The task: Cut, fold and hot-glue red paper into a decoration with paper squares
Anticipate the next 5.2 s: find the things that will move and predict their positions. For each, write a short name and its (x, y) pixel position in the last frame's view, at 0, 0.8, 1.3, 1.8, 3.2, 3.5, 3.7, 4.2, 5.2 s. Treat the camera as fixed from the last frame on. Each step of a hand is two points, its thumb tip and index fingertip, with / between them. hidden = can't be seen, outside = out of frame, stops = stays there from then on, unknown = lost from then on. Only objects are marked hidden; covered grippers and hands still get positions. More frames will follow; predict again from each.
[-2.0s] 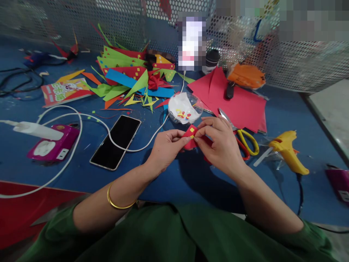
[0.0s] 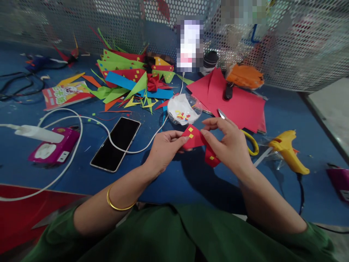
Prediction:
red paper cutout with yellow squares: (200, 139) (198, 141) (198, 141) (198, 141) (204, 131) (204, 131) (201, 128) stops
yellow hot glue gun: (288, 150) (288, 150) (288, 150) (288, 150) (292, 147) (341, 147) (247, 158) (217, 158) (215, 157)
small yellow paper square: (191, 136) hidden hidden hidden (185, 128) (186, 129) (185, 128) stops
right hand: (203, 130)/(202, 125) (201, 137)/(197, 131) (202, 136)/(198, 132) (202, 136)/(197, 131) (281, 151)/(293, 156) (290, 149)/(283, 145) (228, 161)/(224, 155) (208, 159)/(210, 160) (207, 160)/(211, 160)

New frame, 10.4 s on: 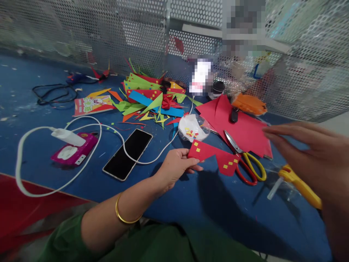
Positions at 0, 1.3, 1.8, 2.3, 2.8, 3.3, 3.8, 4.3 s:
red paper cutout with yellow squares: (214, 154) (216, 158) (216, 158) (217, 158) (216, 157) (210, 153) (209, 155) (206, 147)
small yellow paper square: hidden hidden hidden (189, 129) (194, 124) (211, 146) (212, 157) (207, 156)
right hand: (272, 137)/(265, 130) (190, 130)/(191, 133) (191, 129)/(190, 133) (192, 128)/(190, 130) (197, 123)/(195, 127) (216, 144)/(214, 148) (215, 154)/(213, 159) (212, 155)/(209, 157)

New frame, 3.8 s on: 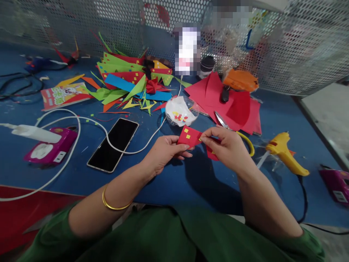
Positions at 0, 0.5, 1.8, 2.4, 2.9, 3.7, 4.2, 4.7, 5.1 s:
red paper cutout with yellow squares: (196, 138) (193, 130) (193, 133) (192, 133) (193, 133) (194, 132) (194, 133) (199, 136) (198, 139)
small yellow paper square: (188, 137) (181, 130) (182, 133) (181, 132) (182, 132) (185, 133) (186, 134) (187, 135) (189, 138)
small yellow paper square: (200, 140) (194, 140) (190, 143) (190, 143) (190, 143) (189, 140) (188, 139) (189, 142) (191, 144)
left hand: (190, 146)/(192, 143) (187, 138)/(188, 138) (191, 144)/(188, 140) (190, 143)/(187, 138) (191, 143)/(188, 138) (191, 143)/(191, 141) (191, 142)/(191, 141) (191, 143)/(193, 143) (194, 145)/(195, 146)
right hand: (202, 137)/(201, 142) (199, 137)/(196, 140) (195, 140)/(193, 144) (195, 139)/(193, 142) (195, 140)/(194, 144) (193, 139)/(193, 141) (192, 139)/(193, 142) (202, 132)/(203, 128) (203, 136)/(201, 134)

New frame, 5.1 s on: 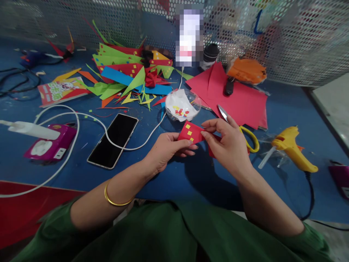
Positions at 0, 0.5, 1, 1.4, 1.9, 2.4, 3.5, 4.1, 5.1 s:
red paper cutout with yellow squares: (200, 135) (199, 135) (199, 135) (198, 135) (203, 132) (200, 119) (197, 122) (198, 124) (201, 131)
small yellow paper square: (189, 133) (189, 133) (188, 133) (188, 133) (192, 129) (179, 115) (175, 124) (176, 125) hidden
small yellow paper square: (191, 140) (191, 139) (192, 138) (192, 137) (193, 135) (182, 122) hidden (181, 131) hidden
left hand: (195, 141)/(196, 141) (197, 141)/(196, 141) (196, 138)/(195, 141) (194, 137)/(194, 141) (197, 136)/(194, 139) (184, 126)/(182, 128) (183, 125)/(178, 127) (178, 124)/(173, 128) (195, 132)/(199, 123)
right hand: (205, 132)/(202, 129) (204, 132)/(202, 131) (204, 133)/(202, 131) (204, 133)/(201, 131) (206, 132)/(205, 129) (254, 112)/(250, 110) (213, 132)/(220, 121) (212, 133)/(218, 123) (215, 134)/(220, 124)

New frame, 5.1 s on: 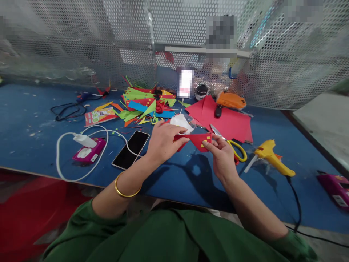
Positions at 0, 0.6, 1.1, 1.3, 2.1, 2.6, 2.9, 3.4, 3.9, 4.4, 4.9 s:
red paper cutout with yellow squares: (194, 139) (181, 132) (136, 91) (138, 92) (141, 97) (139, 98) (138, 94) (132, 104) (135, 105) (140, 100) (149, 100)
left hand: (189, 139)/(190, 133) (176, 130)/(178, 132) (127, 88)/(132, 87) (130, 89)/(134, 88) (132, 96)/(134, 95) (130, 95)/(133, 93) (129, 91)/(133, 90) (130, 99)/(133, 99) (139, 102)/(140, 100) (133, 101)/(135, 98) (153, 109)/(154, 99)
right hand: (202, 141)/(208, 135) (210, 139)/(212, 131) (190, 154)/(190, 147) (190, 154)/(189, 146) (186, 156)/(185, 151) (185, 159)/(184, 152) (184, 161)/(182, 155) (184, 163)/(182, 156) (184, 163)/(182, 156) (184, 163)/(182, 156) (188, 153)/(187, 149)

